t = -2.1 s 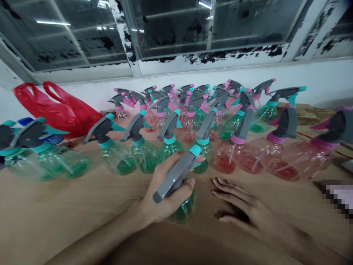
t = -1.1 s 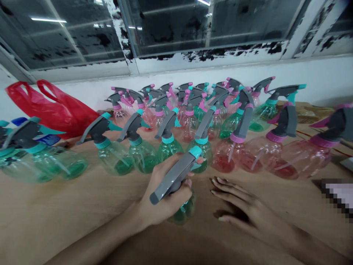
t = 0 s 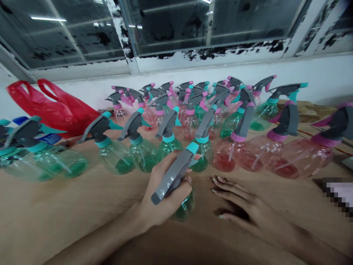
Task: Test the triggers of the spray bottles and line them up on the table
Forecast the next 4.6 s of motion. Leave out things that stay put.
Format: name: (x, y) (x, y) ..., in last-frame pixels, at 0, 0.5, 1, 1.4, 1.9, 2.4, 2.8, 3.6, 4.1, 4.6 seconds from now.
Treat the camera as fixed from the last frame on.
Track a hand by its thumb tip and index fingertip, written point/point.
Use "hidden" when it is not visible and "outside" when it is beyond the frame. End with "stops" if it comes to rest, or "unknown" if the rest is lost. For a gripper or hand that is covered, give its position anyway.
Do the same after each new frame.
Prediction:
left hand: (188, 180)/(200, 161) (189, 177)/(202, 161) (187, 180)/(194, 173) (189, 180)/(200, 161) (188, 179)/(199, 160) (188, 178)/(199, 155) (188, 178)/(201, 157) (189, 178)/(200, 161) (188, 177)/(194, 173) (189, 175)/(197, 156)

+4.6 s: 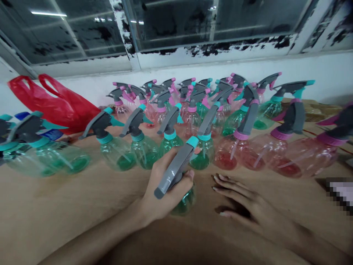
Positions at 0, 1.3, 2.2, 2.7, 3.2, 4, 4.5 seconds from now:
left hand: (190, 172)/(199, 153) (191, 170)/(196, 165) (189, 173)/(199, 157) (191, 173)/(200, 155) (189, 174)/(195, 168) (192, 175)/(202, 156) (192, 172)/(202, 155)

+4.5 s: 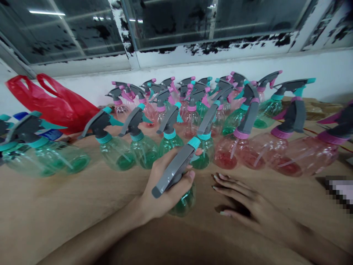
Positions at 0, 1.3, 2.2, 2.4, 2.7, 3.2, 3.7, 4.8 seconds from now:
green spray bottle with grey and teal trigger: (179, 185) (179, 185) (179, 187) (180, 186) (180, 187) (180, 190) (120, 201) (85, 159)
left hand: (192, 172)/(202, 155) (193, 171)/(201, 153) (191, 176)/(195, 172) (192, 172)/(197, 166) (194, 172)/(193, 156) (195, 197)/(181, 156) (121, 211)/(112, 188) (84, 165)/(78, 153)
right hand: (226, 212)/(214, 188) (225, 212)/(214, 189) (225, 212)/(214, 188) (225, 212)/(214, 188) (224, 212)/(213, 189) (223, 212)/(213, 189) (191, 206)/(185, 188) (100, 161)/(115, 134)

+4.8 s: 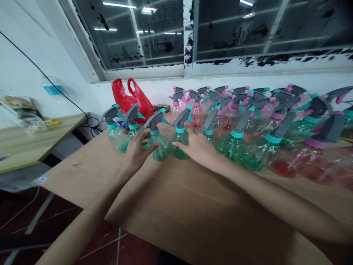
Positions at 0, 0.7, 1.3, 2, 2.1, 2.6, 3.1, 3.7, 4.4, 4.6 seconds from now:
green spray bottle with grey and teal trigger: (158, 140) (158, 131) stops
green spray bottle with grey and teal trigger: (181, 138) (181, 137) (184, 169) (247, 200) (247, 197) (250, 185) (253, 173) (254, 168) (260, 167) (260, 168)
right hand: (176, 142)/(185, 124) (174, 143)/(183, 131) (181, 181)/(183, 158) (233, 231)/(229, 185) (234, 228)/(230, 182) (240, 217)/(234, 173) (263, 211)/(251, 176) (263, 209)/(250, 180) (260, 206)/(249, 181) (261, 206)/(249, 181)

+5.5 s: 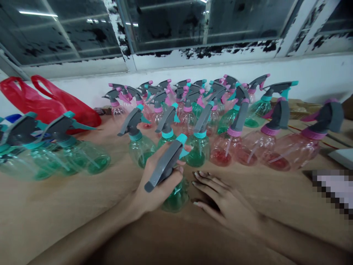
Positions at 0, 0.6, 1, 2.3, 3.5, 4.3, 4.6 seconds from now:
left hand: (181, 167)/(192, 151) (180, 167)/(185, 162) unknown

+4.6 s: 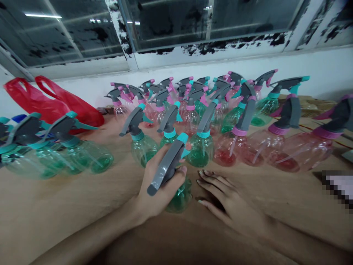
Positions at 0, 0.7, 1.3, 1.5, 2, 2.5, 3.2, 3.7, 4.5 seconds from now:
left hand: (183, 165)/(187, 152) (182, 166)/(187, 151) (184, 164)/(189, 166) (184, 164)/(189, 158) (187, 164)/(188, 153) (183, 167)/(185, 159) (183, 165)/(188, 149) (183, 164)/(187, 150) (183, 165)/(186, 153)

